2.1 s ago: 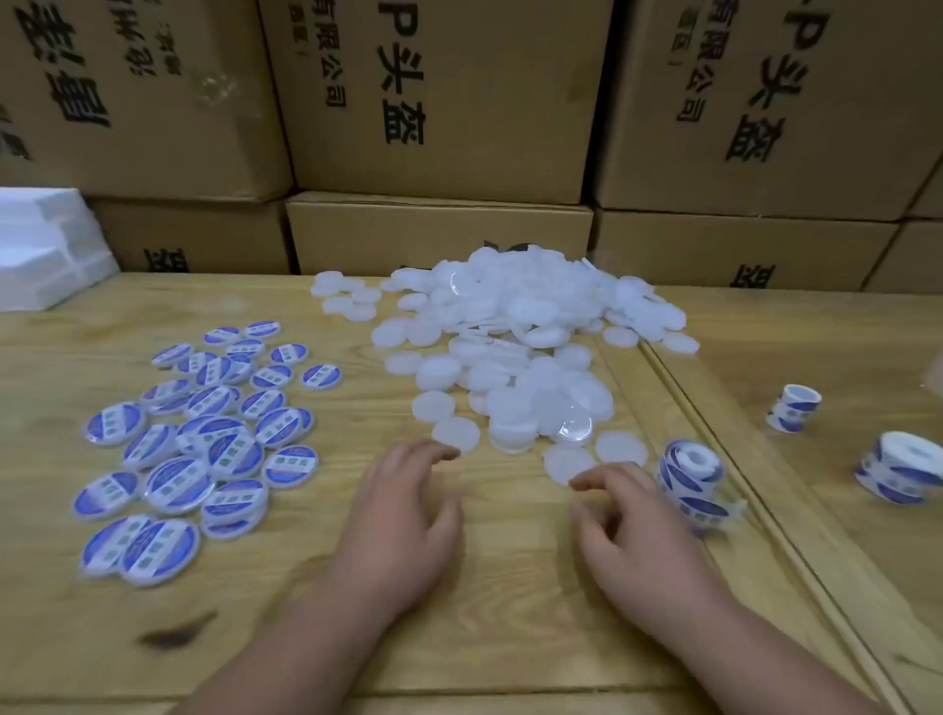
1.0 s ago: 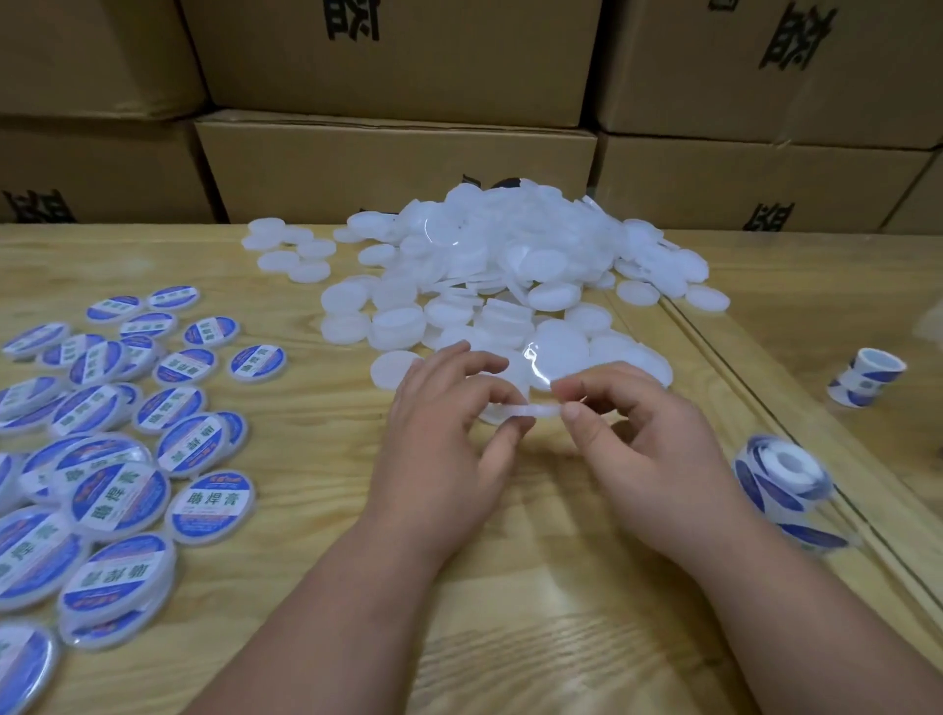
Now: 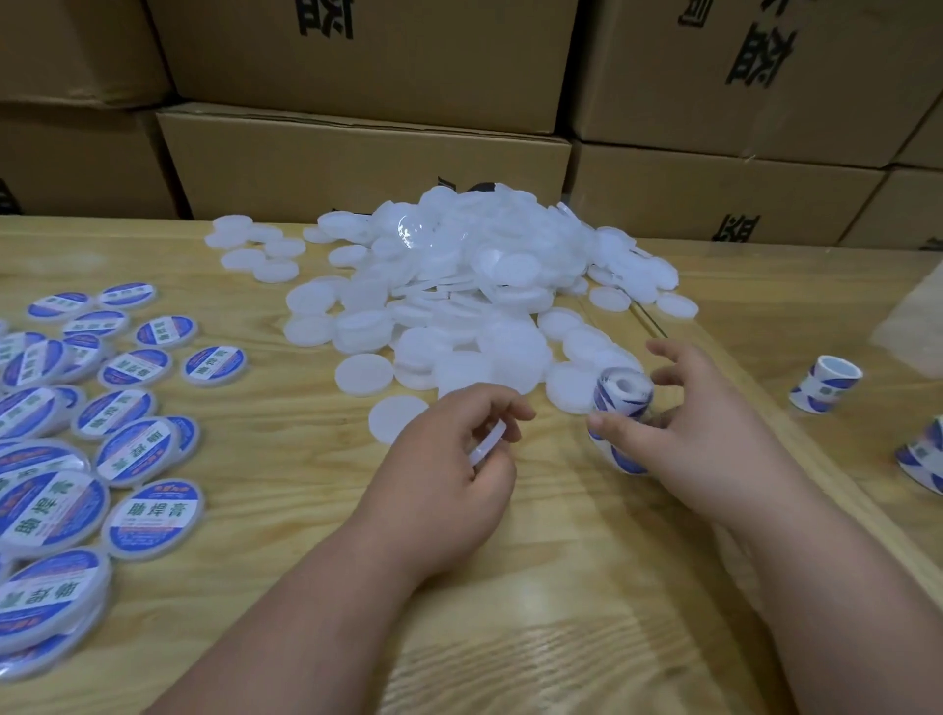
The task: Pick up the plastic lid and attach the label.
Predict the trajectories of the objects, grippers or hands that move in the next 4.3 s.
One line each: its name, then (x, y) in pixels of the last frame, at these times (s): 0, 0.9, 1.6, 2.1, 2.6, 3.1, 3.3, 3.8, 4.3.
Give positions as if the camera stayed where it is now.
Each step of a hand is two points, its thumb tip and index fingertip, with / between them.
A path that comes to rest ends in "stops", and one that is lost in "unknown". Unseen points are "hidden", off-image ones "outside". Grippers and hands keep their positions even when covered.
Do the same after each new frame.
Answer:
translucent plastic lid: (488, 441) (494, 444) (486, 441) (421, 402) (431, 409) (437, 423) (453, 407) stops
roll of blue and white labels: (623, 413) (601, 418) (593, 408) (597, 406) (640, 407) stops
round blue and white label: hidden (549, 465) (542, 467) (486, 380) (498, 393) (519, 367) (512, 370) (464, 412) (463, 412)
left hand: (498, 450)/(537, 421) (533, 437)/(547, 415) (533, 428)/(536, 419) (451, 377)/(465, 397) (465, 395)/(475, 411) (414, 378)/(458, 368) (434, 368)/(468, 363) (442, 386)/(479, 369) (461, 397)/(480, 370)
right hand: (585, 417)/(639, 344) (551, 427)/(535, 458) (544, 414)/(536, 430) (590, 410)/(591, 424) (542, 401)/(527, 394) (550, 399)/(551, 402) (532, 392)/(552, 380) (494, 416)/(523, 391) (491, 417)/(519, 394)

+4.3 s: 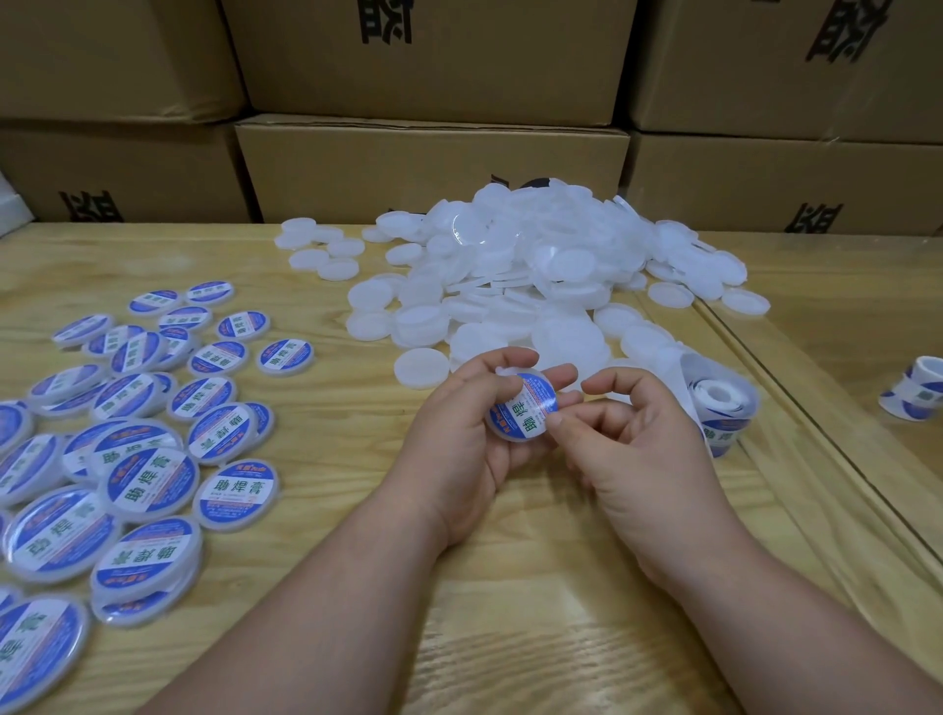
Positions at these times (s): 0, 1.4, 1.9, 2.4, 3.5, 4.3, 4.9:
translucent plastic lid: (517, 405) (357, 384) (291, 412) (228, 439) stops
translucent plastic lid: hidden (525, 363) (525, 363) (525, 363) (475, 359) (531, 409) hidden
roll of blue and white labels: (718, 405) (718, 405) (718, 405) hidden (690, 408) (706, 419) (700, 416)
round blue and white label: (522, 405) (359, 384) (292, 412) (228, 439) stops
round blue and white label: hidden hidden (681, 434) hidden (631, 419) (601, 442) (595, 453)
left hand: (519, 391)/(539, 364) (320, 324)/(368, 332) unknown
right hand: (550, 411)/(579, 389) (622, 395)/(624, 390) unknown

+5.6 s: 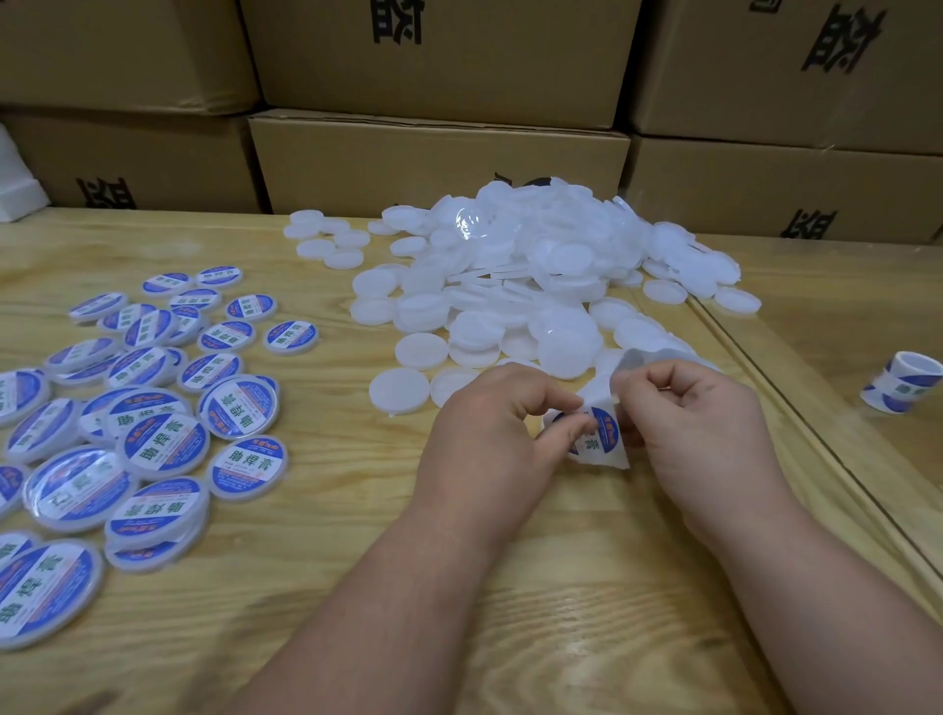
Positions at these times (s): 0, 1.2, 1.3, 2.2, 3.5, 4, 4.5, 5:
translucent plastic lid: hidden (506, 418) (512, 408) (526, 396) (458, 379) (311, 357) (269, 371) (221, 387)
roll of blue and white labels: (648, 377) (698, 367) stops
round blue and white label: (586, 432) (566, 370) (576, 364) (527, 395) (457, 379) (307, 357) (265, 371) (221, 387)
left hand: (589, 415)/(585, 407) (543, 372)/(517, 341) (506, 399)/(503, 346) (517, 389)/(543, 351) (468, 340)/(456, 333) (276, 371)/(329, 359) (265, 349)/(234, 301) (416, 382)/(396, 345)
right hand: (615, 377)/(608, 390) (590, 382)/(590, 387) (601, 378)/(599, 392) (557, 401)/(549, 414) (609, 375)/(601, 358) (613, 374)/(602, 363) (641, 365)/(620, 349) (737, 367)/(719, 384)

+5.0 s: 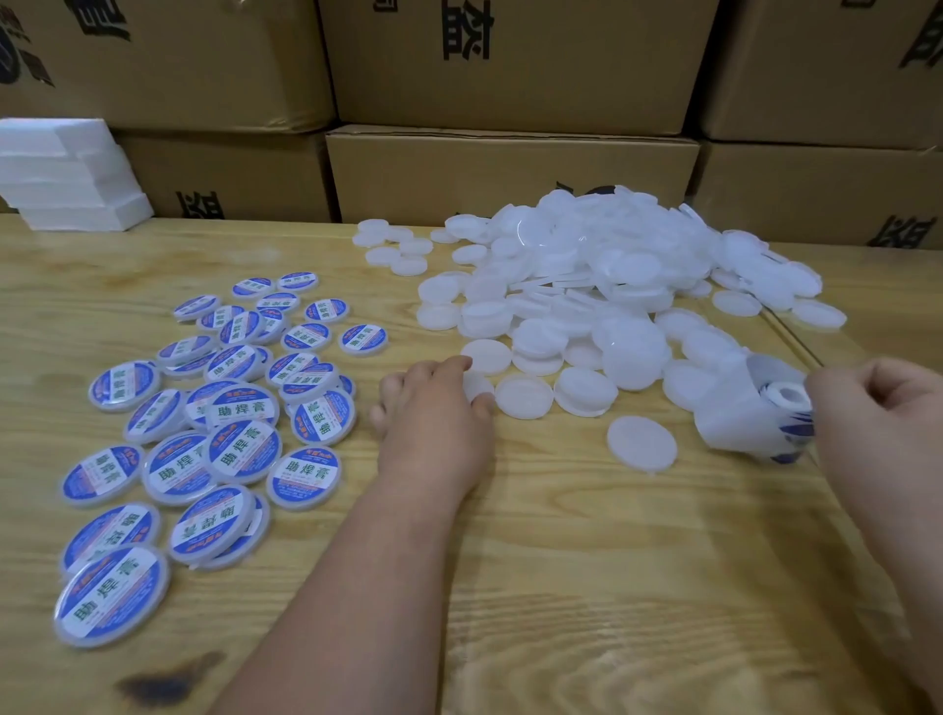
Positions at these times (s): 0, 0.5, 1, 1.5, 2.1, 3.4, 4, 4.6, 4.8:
translucent plastic lid: (471, 389) (514, 383) (595, 416) (598, 423) (596, 422) (560, 406) (546, 405) (577, 402) (584, 406)
roll of blue and white labels: (774, 408) (754, 399) (722, 402) (742, 403) (746, 398) (761, 392) stops
round blue and white label: hidden hidden hidden hidden (652, 407) (620, 413) (647, 380) (589, 405) (584, 409)
left hand: (482, 387)/(463, 350) (524, 373)/(547, 340) (636, 400)/(637, 406) (649, 441)/(648, 411) (643, 425)/(651, 398) (584, 411)/(619, 393) (526, 370)/(556, 352) (545, 357)/(597, 356) (558, 376)/(596, 355)
right hand: (831, 386)/(807, 403) (743, 404)/(761, 389) (728, 429)/(734, 431) (682, 384)/(679, 433) (648, 428)/(629, 430) (652, 420)/(641, 392) (666, 409)/(671, 409) (617, 417)/(655, 390) (610, 421)/(643, 400)

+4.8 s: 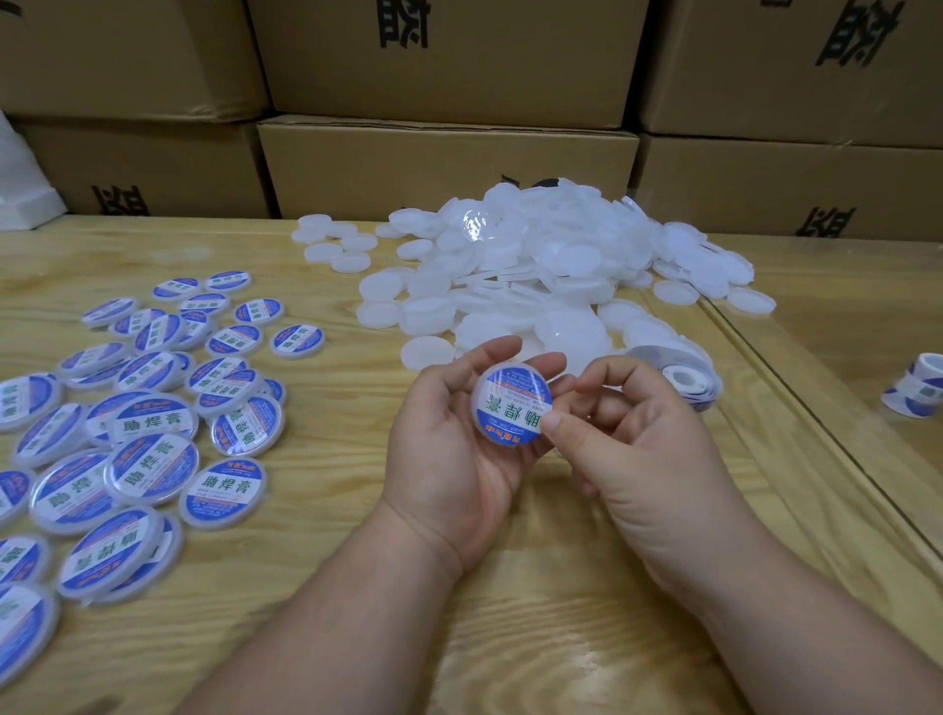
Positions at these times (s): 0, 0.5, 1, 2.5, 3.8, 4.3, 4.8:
translucent plastic lid: (510, 401) (508, 400) (512, 402) (454, 390) (217, 494) stops
translucent plastic lid: (578, 435) (578, 435) (578, 435) (578, 435) (578, 435) (536, 459) (514, 410)
roll of blue and white labels: (681, 379) (681, 379) (681, 379) hidden (642, 402) (639, 398) (634, 396)
round blue and white label: (513, 404) (517, 405) (517, 407) (454, 390) (217, 494) stops
left hand: (485, 371)/(526, 348) (490, 366)/(517, 353) (511, 389)/(520, 354) (448, 336)/(464, 342) (559, 461)/(559, 385) (578, 466)/(540, 415) (550, 405)/(537, 390)
right hand: (541, 415)/(571, 392) (541, 413)/(566, 396) (542, 412)/(569, 393) (612, 399)/(603, 382) (688, 360)/(677, 347) (578, 417)/(615, 402) (608, 412)/(597, 412)

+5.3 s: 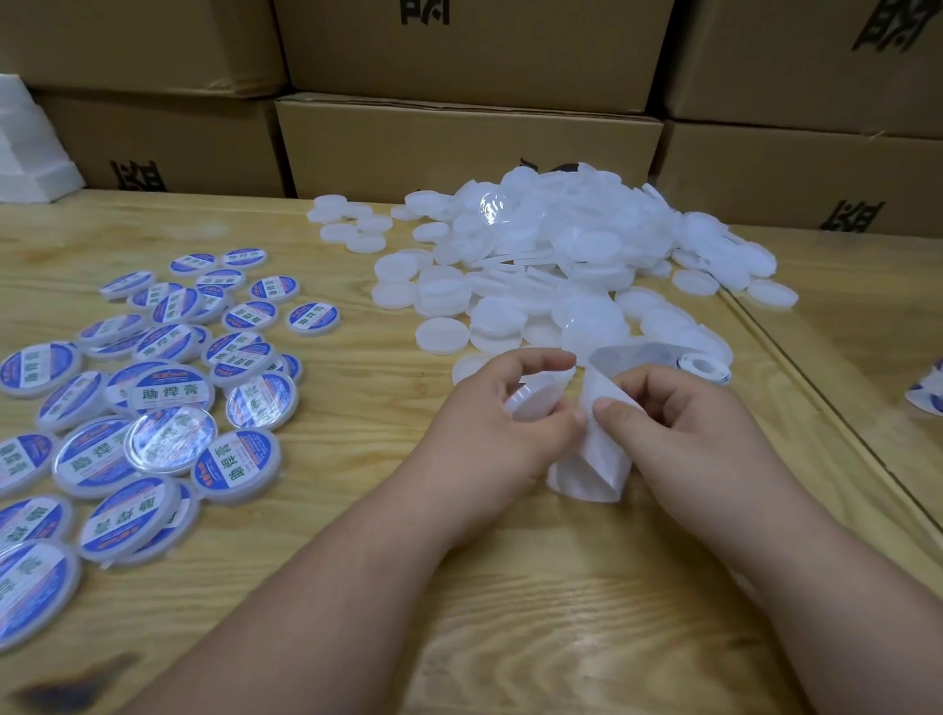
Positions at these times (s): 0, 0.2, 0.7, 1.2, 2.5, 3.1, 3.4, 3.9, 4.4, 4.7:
translucent plastic lid: (538, 394) (526, 392) (524, 390) (509, 383) (503, 396) (515, 387) (525, 398) (529, 398) (527, 395) (480, 364)
roll of blue and white labels: (670, 372) (679, 371) (676, 369) (664, 365) (632, 374) stops
round blue and white label: hidden hidden hidden (555, 384) (565, 372) (529, 405) (534, 396) (533, 399) (536, 395) (482, 364)
left hand: (586, 410)/(583, 358) (589, 407)/(579, 376) (581, 400)/(577, 376) (554, 389)/(560, 368) (521, 363)/(559, 375) (492, 349)/(554, 357) (513, 386)/(570, 366) (522, 386)/(577, 367) (528, 427)/(580, 367) (508, 399)/(514, 343)
right hand: (591, 402)/(588, 419) (605, 428)/(584, 419) (596, 417)/(571, 415) (609, 424)/(560, 411) (598, 390)/(601, 390) (558, 400)/(594, 365) (562, 394)/(596, 366) (559, 399)/(592, 368) (557, 405)/(589, 373) (613, 364)/(619, 371)

